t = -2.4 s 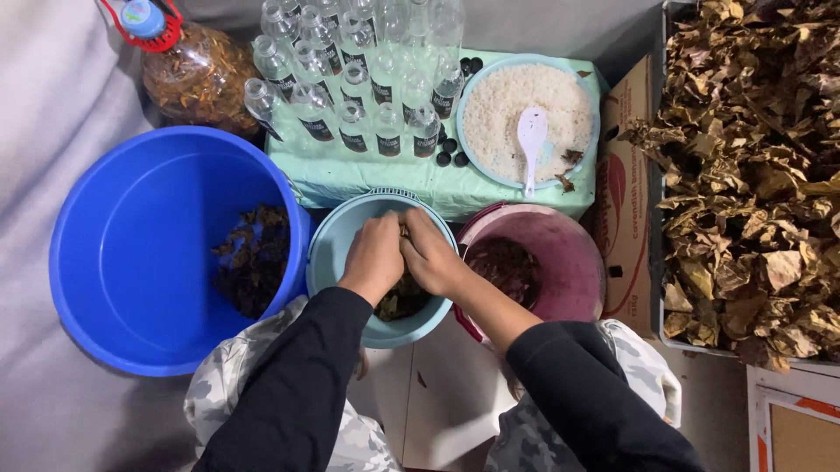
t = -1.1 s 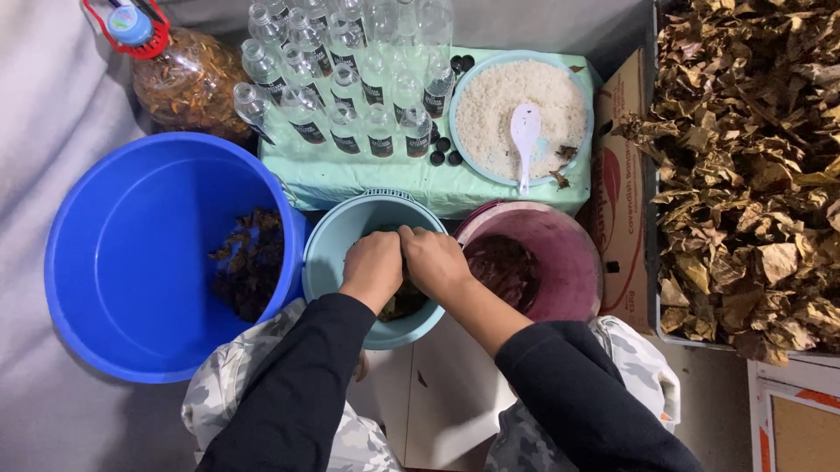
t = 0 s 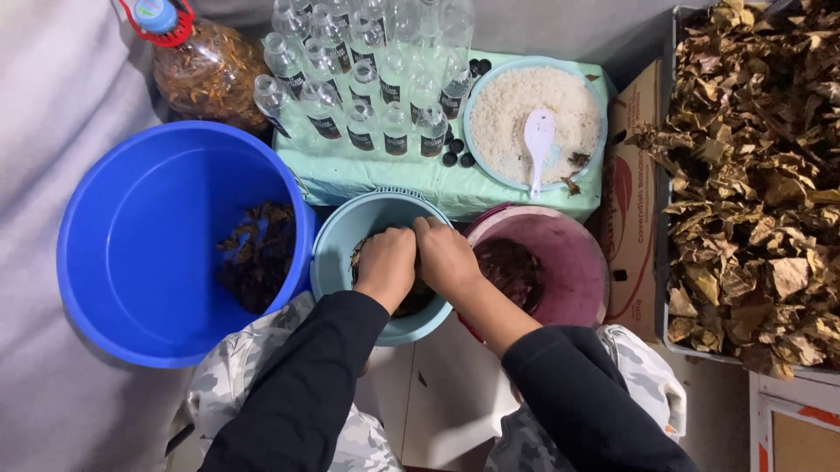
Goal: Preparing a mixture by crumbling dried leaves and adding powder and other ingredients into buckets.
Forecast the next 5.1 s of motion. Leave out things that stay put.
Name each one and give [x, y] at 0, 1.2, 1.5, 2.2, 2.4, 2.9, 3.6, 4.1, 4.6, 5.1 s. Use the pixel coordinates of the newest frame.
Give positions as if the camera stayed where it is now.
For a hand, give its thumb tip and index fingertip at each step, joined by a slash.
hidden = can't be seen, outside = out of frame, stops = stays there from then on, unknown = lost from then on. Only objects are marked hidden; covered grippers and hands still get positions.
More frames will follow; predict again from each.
left hand: [404, 247]/[399, 263] [403, 248]/[401, 256] [402, 247]/[401, 253] [404, 246]/[402, 259] [405, 245]/[403, 262] [400, 252]/[400, 248] [400, 246]/[394, 221] [397, 246]/[391, 226] [398, 241]/[397, 225] [407, 243]/[403, 261]
right hand: [425, 249]/[421, 239] [424, 249]/[422, 248] [425, 246]/[423, 249] [425, 247]/[424, 251] [425, 243]/[426, 250] [424, 250]/[420, 250] [416, 248]/[410, 235] [422, 253]/[425, 254] [418, 248]/[414, 234] [426, 252]/[426, 256]

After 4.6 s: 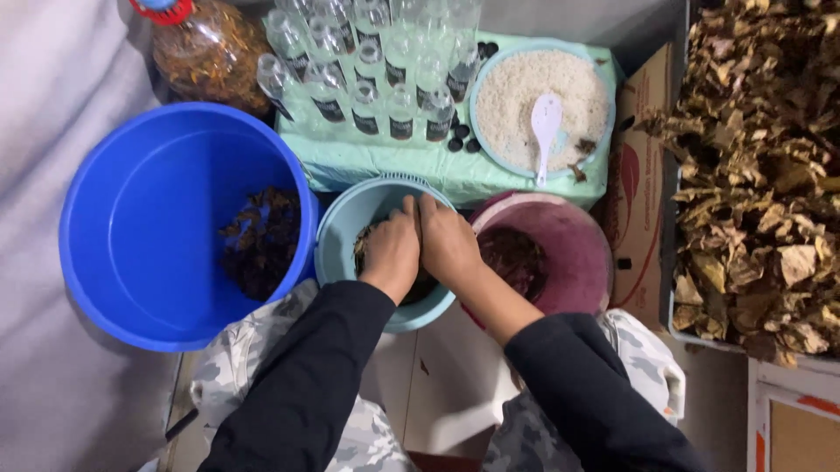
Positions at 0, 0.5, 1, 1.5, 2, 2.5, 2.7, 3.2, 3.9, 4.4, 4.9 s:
small wad of dried brown leaves: [419, 220] [422, 225] [424, 230] [429, 234] [424, 238] [429, 233] [428, 238] hidden hidden hidden hidden
left hand: [406, 229]/[405, 213] [414, 231]/[410, 250] [415, 236]/[413, 224] [414, 237]/[412, 252] [413, 244]/[409, 256] [414, 237]/[410, 256] [415, 243]/[412, 255] [416, 242]/[413, 253] [412, 243]/[409, 257] [401, 269]/[392, 266] [401, 278]/[388, 265]
right hand: [427, 236]/[423, 222] [433, 241]/[434, 244] [435, 238]/[428, 229] [437, 235]/[436, 239] [434, 245]/[429, 238] [439, 242]/[436, 243] [439, 246]/[434, 241] [433, 245]/[435, 245] [424, 240]/[432, 249] [415, 269]/[411, 260] [420, 282]/[405, 251]

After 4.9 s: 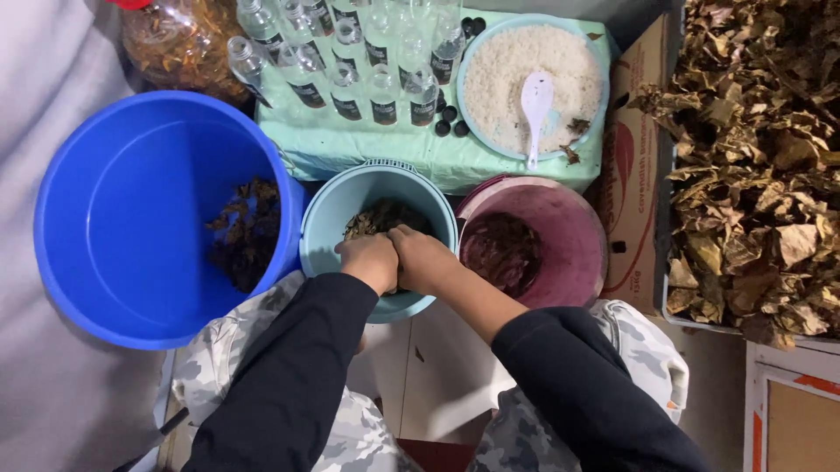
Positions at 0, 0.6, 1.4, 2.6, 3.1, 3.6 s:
dark dried leaf pieces: hidden hidden hidden hidden [674, 34] [471, 206]
left hand: [387, 265]/[375, 252] [541, 169]/[533, 141] [675, 97]/[705, 53] [736, 137]/[706, 47] [649, 95]/outside [466, 215]/[471, 152]
right hand: [406, 269]/[390, 238] [552, 156]/[548, 143] [736, 6]/outside unknown

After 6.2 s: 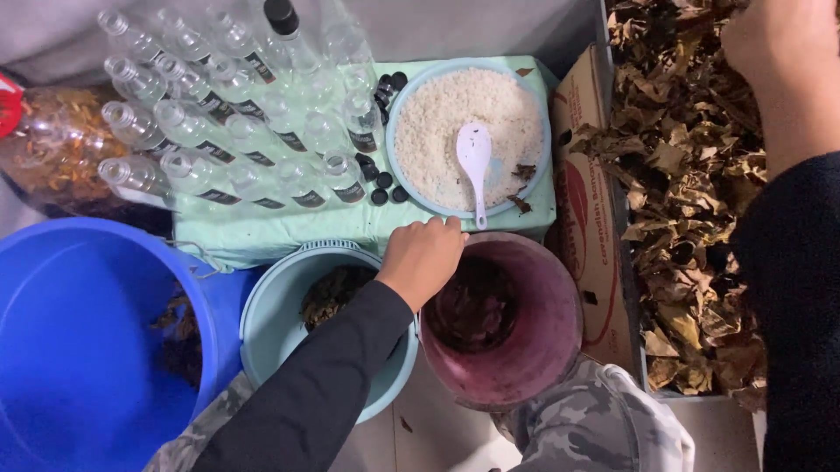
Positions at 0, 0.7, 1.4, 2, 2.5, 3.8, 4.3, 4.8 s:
tan dried leaf: hidden [803, 43] [347, 336] [358, 327] [362, 322] hidden hidden hidden
small brown dried leaf clump: hidden hidden hidden hidden hidden [676, 9] [533, 123] [370, 340]
left hand: [464, 236]/[444, 243] [465, 262]/[426, 257] [322, 349]/[325, 309] [332, 365]/[340, 313] [340, 334]/[352, 301] [406, 276]/[398, 263] [411, 301]/[389, 278] [378, 361]/[362, 312]

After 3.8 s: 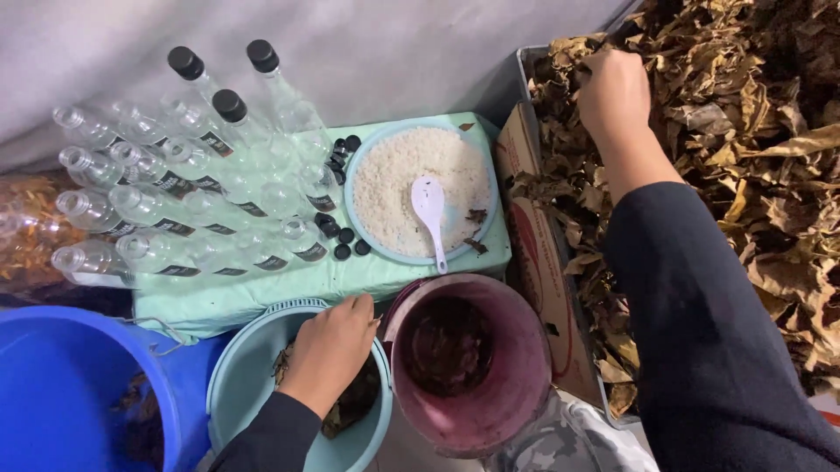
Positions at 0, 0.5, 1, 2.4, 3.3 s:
small brown dried leaf clump: [583, 71] [471, 176] [339, 393] [321, 421] [311, 426]
left hand: [372, 324]/[364, 313] [376, 350]/[354, 330] [348, 415]/[328, 367] [315, 415]/[318, 412] [285, 437]/[298, 359]
right hand: [591, 78]/[585, 61] [471, 175]/[465, 163] [345, 390]/[346, 394] [329, 423]/[320, 427] [315, 441]/[272, 395]

